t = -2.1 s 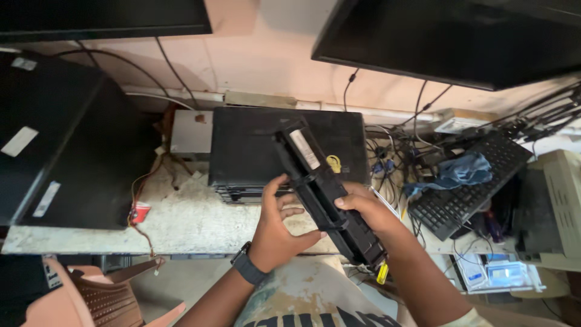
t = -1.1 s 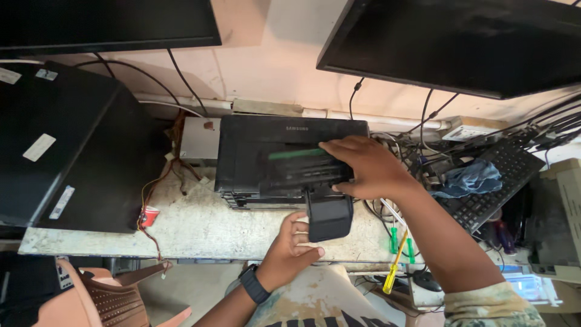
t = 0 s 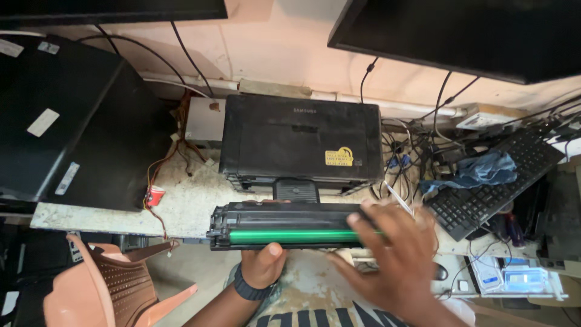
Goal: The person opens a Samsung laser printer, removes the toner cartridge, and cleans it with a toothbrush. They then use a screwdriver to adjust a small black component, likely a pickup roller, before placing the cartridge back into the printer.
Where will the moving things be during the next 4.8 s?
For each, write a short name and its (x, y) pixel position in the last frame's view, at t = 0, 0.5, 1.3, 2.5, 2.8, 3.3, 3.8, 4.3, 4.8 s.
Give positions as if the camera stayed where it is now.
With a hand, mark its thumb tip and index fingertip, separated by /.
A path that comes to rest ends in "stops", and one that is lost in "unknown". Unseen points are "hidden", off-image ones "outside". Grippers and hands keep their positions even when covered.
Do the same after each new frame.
black toner cartridge: (304, 225) (307, 235) (341, 241) (374, 263) (334, 244) (328, 222) (327, 220) (324, 218) (339, 228)
long yellow screwdriver: (400, 248) (400, 248) (400, 248) (400, 248) (400, 248) (400, 248) (478, 230) outside outside
left hand: (276, 247)/(272, 207) (297, 284)/(252, 192) (365, 280)/(352, 231) (374, 280)/(369, 228) (358, 270)/(338, 219) (348, 245)/(336, 208) (338, 242)/(333, 197) (336, 241)/(324, 196) (339, 246)/(343, 203)
right hand: (336, 253)/(355, 220) (358, 246)/(369, 231) (373, 273)/(393, 231) (396, 309)/(416, 255) (437, 216)/(436, 213) (421, 228)/(429, 233) (388, 265)/(402, 259) (493, 263)/(496, 256) outside

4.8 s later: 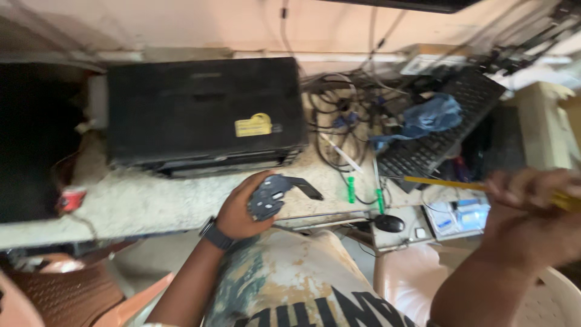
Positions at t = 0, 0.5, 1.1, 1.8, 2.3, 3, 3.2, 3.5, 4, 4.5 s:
black toner cartridge: (270, 198) (265, 193) (261, 194) (261, 191) (261, 191) (261, 191) (261, 190) (255, 181) (259, 187) (261, 192)
long yellow screwdriver: (486, 187) (249, 235) (178, 191) (116, 214) (61, 231) (38, 233) (6, 250) outside (11, 238) outside
left hand: (272, 217)/(271, 172) (261, 217)/(268, 170) (258, 216)/(263, 170) (257, 213)/(265, 167) (256, 212)/(266, 167) (258, 212)/(265, 167) (258, 212)/(267, 167) (255, 205)/(261, 160) (257, 208)/(263, 163) (257, 213)/(266, 168)
right hand: outside/(550, 207) (503, 235)/(454, 219) (481, 199)/(400, 168) (464, 199)/(379, 172) (452, 202)/(372, 172) (442, 191)/(372, 163) (449, 207)/(363, 188) (449, 221)/(364, 198) (478, 175)/(335, 145) (440, 126)/(330, 168)

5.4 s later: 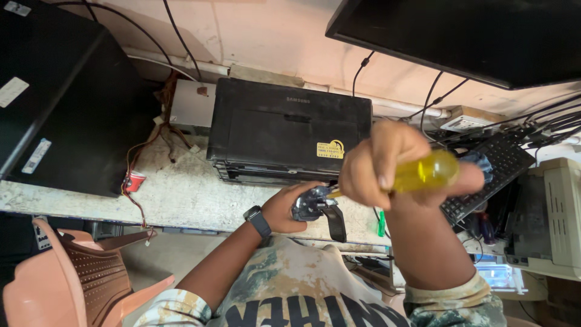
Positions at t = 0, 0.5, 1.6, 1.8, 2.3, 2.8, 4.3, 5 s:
long yellow screwdriver: (363, 185) (379, 171) (388, 178) (391, 178) (389, 180) (388, 183) (391, 188) (394, 179)
right hand: (489, 174)/(393, 185) (505, 158)/(427, 133) (435, 183)/(423, 128) (427, 194)/(394, 161) (404, 201)/(379, 151) (426, 205)/(434, 156) (452, 212)/(455, 179) (478, 178)/(448, 151)

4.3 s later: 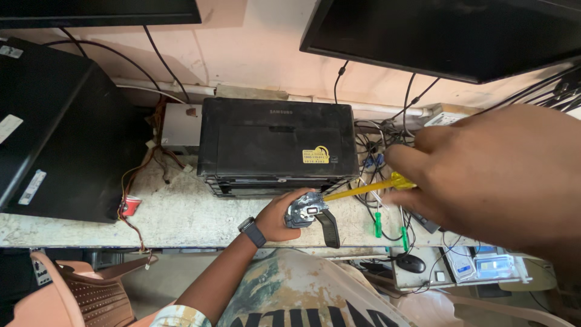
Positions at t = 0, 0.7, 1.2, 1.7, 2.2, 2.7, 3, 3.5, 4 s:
long yellow screwdriver: (374, 187) (374, 179) (399, 171) (390, 135) (373, 162) (377, 162) (383, 163) (370, 196) (382, 198)
left hand: (298, 228)/(313, 189) (298, 229)/(313, 190) (299, 227)/(313, 190) (300, 227)/(314, 189) (299, 228)/(315, 190) (298, 228)/(314, 190) (299, 226)/(313, 189) (303, 227)/(311, 187) (315, 239)/(318, 199)
right hand: (432, 205)/(433, 173) (452, 171)/(421, 147) (483, 155)/(465, 135) (448, 140)/(448, 119) (410, 185)/(418, 172) (409, 190)/(416, 181) (407, 202)/(409, 197) (357, 224)/(363, 223) (350, 220)/(363, 206)

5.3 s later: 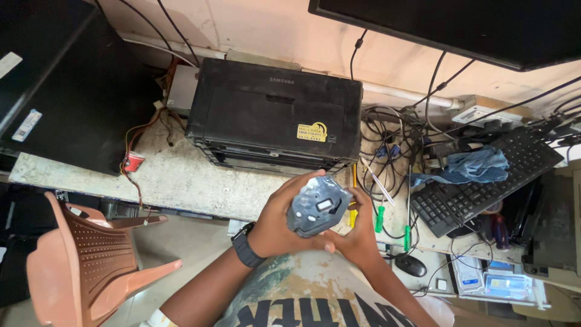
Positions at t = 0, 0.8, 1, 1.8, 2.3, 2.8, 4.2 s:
black toner cartridge: (319, 207) (311, 204) (310, 213) (301, 217) (292, 217) (283, 219) (264, 194)
left hand: (334, 253)/(322, 171) (248, 186)/(277, 173) (259, 186)/(293, 182) (267, 185)/(307, 193) (291, 193)/(311, 201) (301, 204)/(312, 200) (254, 196)/(247, 184)
right hand: (322, 232)/(351, 189) (332, 229)/(389, 187) (317, 249)/(362, 192) (293, 263)/(338, 195) (281, 266)/(309, 192) (272, 267)/(299, 189) (308, 226)/(322, 187)

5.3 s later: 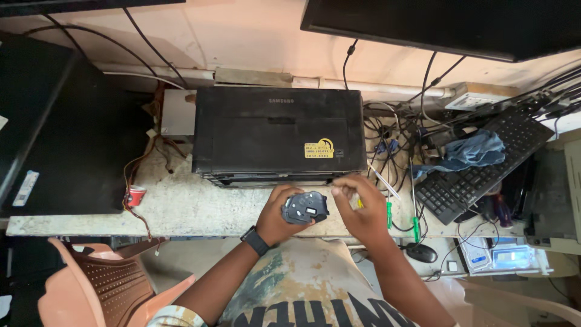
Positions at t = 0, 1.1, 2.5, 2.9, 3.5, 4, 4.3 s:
long yellow screwdriver: (359, 198) (359, 198) (359, 198) (360, 192) (490, 210) (460, 237) (437, 217)
right hand: (334, 190)/(337, 183) (312, 212)/(308, 207) (385, 194)/(389, 193) (354, 203)/(366, 199) (530, 259)/(529, 236) (546, 259)/(539, 257) (530, 261)/(510, 245)

